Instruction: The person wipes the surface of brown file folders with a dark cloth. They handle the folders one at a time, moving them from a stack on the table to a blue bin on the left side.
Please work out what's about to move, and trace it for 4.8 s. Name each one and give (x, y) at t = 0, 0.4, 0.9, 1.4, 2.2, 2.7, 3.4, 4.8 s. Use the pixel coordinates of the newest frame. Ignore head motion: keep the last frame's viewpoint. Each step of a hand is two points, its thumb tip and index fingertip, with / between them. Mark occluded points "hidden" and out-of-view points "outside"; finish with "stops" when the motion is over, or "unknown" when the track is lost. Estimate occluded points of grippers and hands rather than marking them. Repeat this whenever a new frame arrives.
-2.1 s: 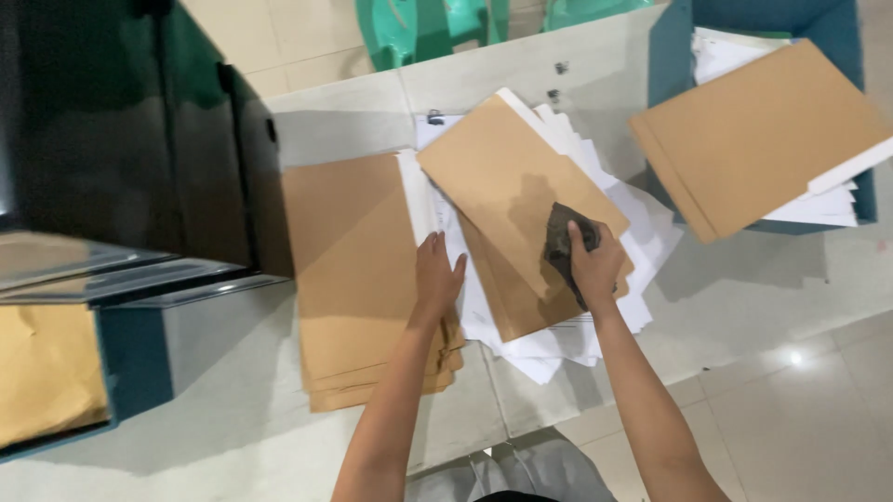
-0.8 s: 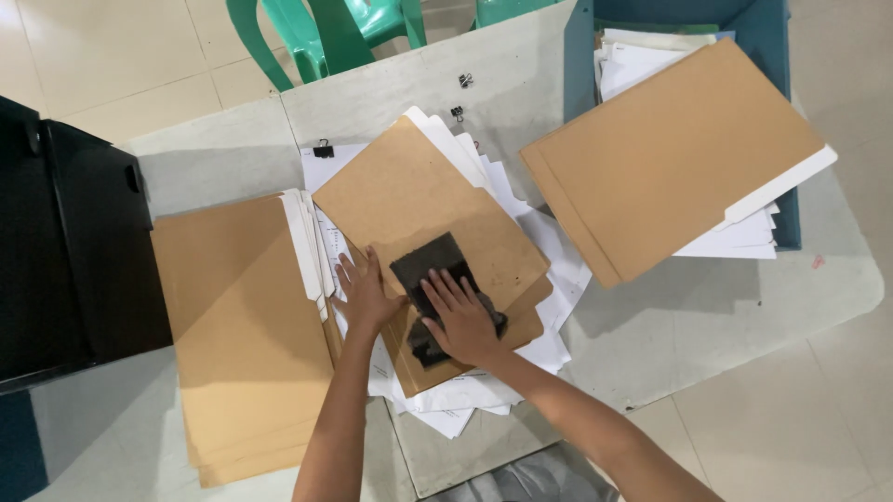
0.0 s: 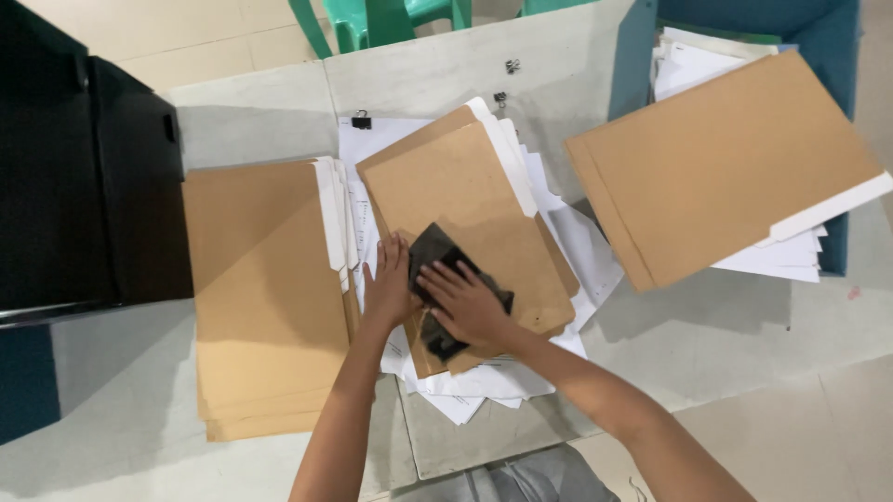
dark cloth: (453, 289) (500, 174) (406, 184) (485, 162) (516, 261) (426, 253) (503, 273) (471, 239)
light brown file folder: (467, 230) (467, 230) (467, 230) (467, 230) (464, 267) (451, 263) (425, 260) (431, 265)
left hand: (423, 304)/(401, 237) (429, 307)/(402, 238) (426, 308)/(402, 247) (426, 310)/(399, 240) (430, 299)/(396, 258) (360, 265)/(411, 264) (389, 291)/(382, 263) (390, 299)/(374, 274)
right hand: (433, 311)/(421, 278) (477, 177)/(487, 144) (389, 206)/(377, 178) (464, 166)/(469, 136) (492, 257)/(519, 232) (398, 274)/(428, 230) (473, 270)/(485, 248) (441, 242)/(457, 211)

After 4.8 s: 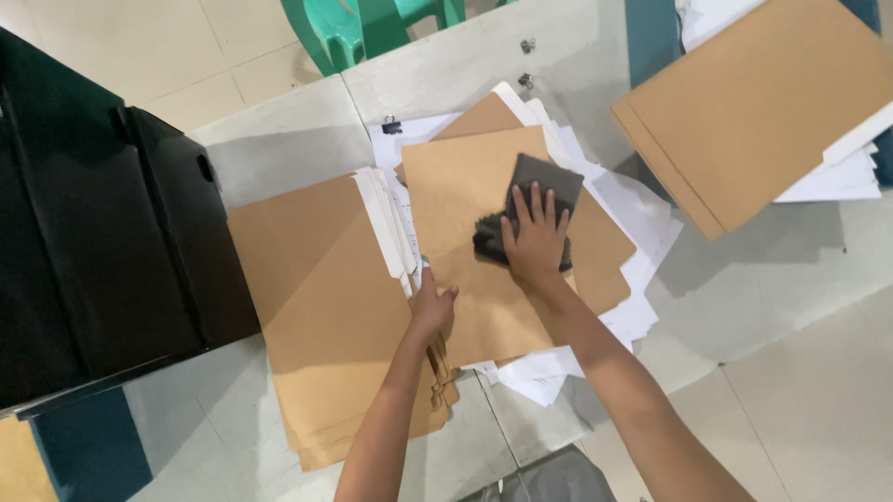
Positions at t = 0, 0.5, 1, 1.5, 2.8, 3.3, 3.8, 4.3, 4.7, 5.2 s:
dark cloth: (532, 212) (514, 287) (515, 240) (477, 291) (556, 255) (572, 172) (531, 216) (445, 176) (548, 149) (544, 243)
light brown file folder: (484, 247) (488, 237) (521, 231) (382, 251) (327, 301) stops
brown file folder with white tab: (593, 244) (593, 244) (593, 244) (593, 244) (593, 244) (593, 244) (593, 244) (593, 244) (593, 244) (523, 232)
left hand: (455, 287)/(432, 266) (439, 271)/(433, 260) (471, 265)/(471, 242) (465, 308)/(435, 259) (483, 269)/(434, 237) (491, 269)/(443, 236) (489, 288)/(439, 212) (491, 286)/(448, 233) (494, 289)/(440, 216) (492, 271)/(449, 235)
right hand: (502, 221)/(512, 187) (486, 301)/(495, 264) (491, 240)/(507, 213) (444, 256)/(449, 252) (523, 289)/(534, 255) (543, 183)/(547, 152) (503, 264)/(497, 212) (428, 208)/(409, 186) (524, 159)/(522, 129) (514, 252)/(520, 220)

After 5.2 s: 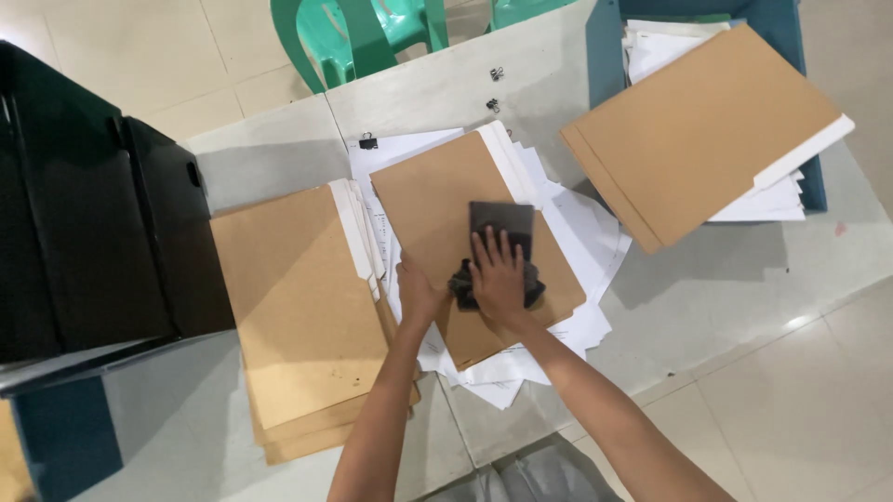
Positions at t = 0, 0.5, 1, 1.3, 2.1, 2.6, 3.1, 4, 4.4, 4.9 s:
dark cloth: (500, 254) (447, 233) (546, 238) (559, 212) (507, 192) (446, 231) (490, 259) (563, 281) (431, 274) (394, 288)
brown file folder with white tab: (472, 240) (466, 247) (463, 208) (475, 209) (463, 257) (469, 252) (465, 247) (446, 245) (418, 239) (301, 275)
left hand: (452, 279)/(413, 244) (421, 270)/(429, 248) (413, 261)/(392, 238) (419, 257)/(421, 255) (432, 287)/(418, 286) (421, 281)/(418, 282) (419, 269)/(419, 283) (422, 280)/(414, 275) (410, 281)/(412, 261) (355, 294)/(342, 261)
right hand: (473, 262)/(478, 232) (422, 233)/(442, 198) (527, 208)/(531, 197) (546, 190)/(555, 177) (481, 187)/(489, 163) (423, 249)/(417, 225) (463, 261)/(474, 233) (555, 283)/(557, 262) (413, 239)/(432, 220) (366, 255)/(375, 247)

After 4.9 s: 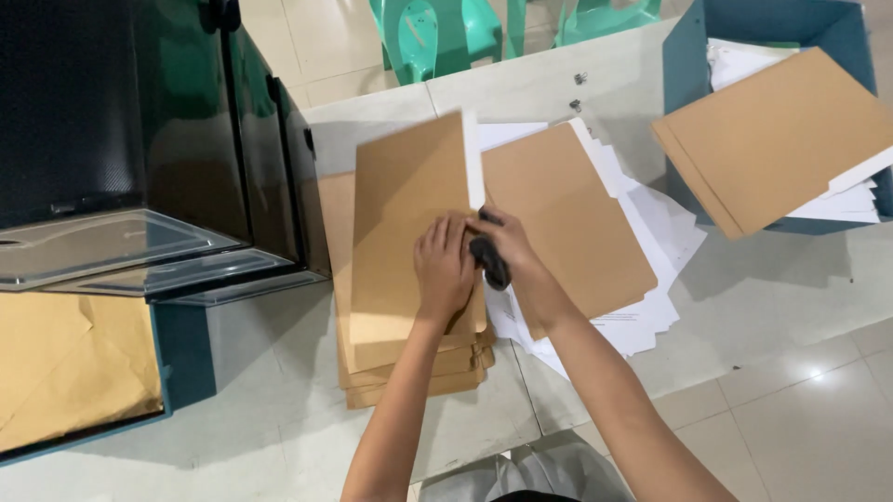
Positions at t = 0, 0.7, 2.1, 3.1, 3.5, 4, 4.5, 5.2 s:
dark cloth: (490, 254) (561, 242) (574, 158) (561, 239) (631, 247) (580, 235) (546, 235) (588, 236)
brown file folder with white tab: (416, 230) (383, 258) stops
brown file folder with white tab: (565, 227) (565, 227) (565, 227) (565, 227) (565, 227) (565, 227) (596, 204) (557, 214)
left hand: (467, 249)/(458, 218) (516, 262)/(483, 233) (527, 261)/(495, 219) (518, 264)/(497, 223) (520, 267)/(487, 221) (513, 267)/(495, 228) (501, 215)/(515, 209) (490, 250)/(478, 245)
right hand: (470, 220)/(473, 217) (548, 232)/(546, 207) (552, 157)/(568, 135) (535, 254)/(542, 224) (601, 249)/(615, 225) (554, 233)/(576, 212) (522, 253)/(538, 214) (575, 249)/(576, 219)

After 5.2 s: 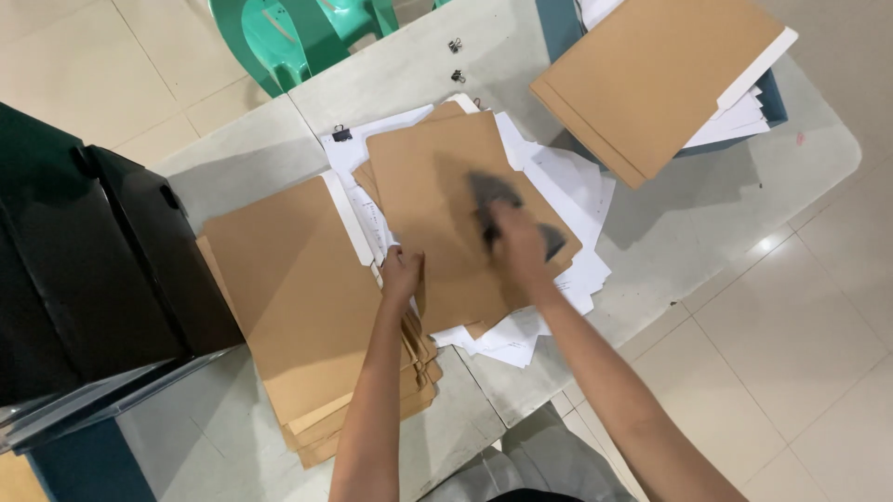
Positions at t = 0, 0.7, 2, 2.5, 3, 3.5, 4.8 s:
dark cloth: (508, 219) (493, 157) (521, 241) (450, 221) (410, 292) (451, 240) (415, 166)
brown file folder with white tab: (458, 220) (458, 230) (463, 227) (429, 207) (318, 289) (323, 301) (305, 310)
left hand: (419, 252)/(407, 249) (437, 259)/(417, 250) (421, 249)/(419, 255) (431, 227)/(424, 198) (379, 276)/(363, 263) (379, 302)/(360, 279) (458, 246)/(408, 220)
right hand: (499, 235)/(491, 205) (469, 155)/(485, 128) (497, 257)/(499, 225) (424, 205)/(438, 161) (379, 258)/(380, 246) (444, 232)/(456, 214) (392, 182)/(385, 154)

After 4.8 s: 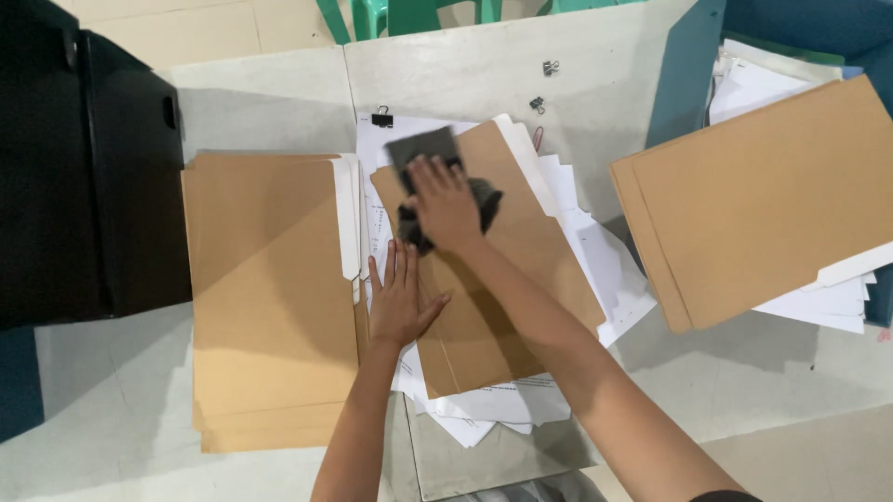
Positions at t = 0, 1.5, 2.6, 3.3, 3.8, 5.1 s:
dark cloth: (441, 188) (492, 288) (423, 349) (488, 317) (497, 197) (367, 287)
brown file folder with white tab: (486, 258) (486, 258) (396, 279) (442, 272) (443, 275) (373, 252)
left hand: (448, 296)/(408, 245) (431, 290)/(399, 242) (356, 251)/(370, 233) (399, 299)/(389, 271) (400, 307)/(379, 266) (303, 333)/(357, 292)
right hand: (409, 196)/(415, 162) (464, 288)/(481, 262) (413, 355)/(430, 327) (459, 314)/(474, 288) (472, 205)/(472, 175) (341, 305)/(377, 249)

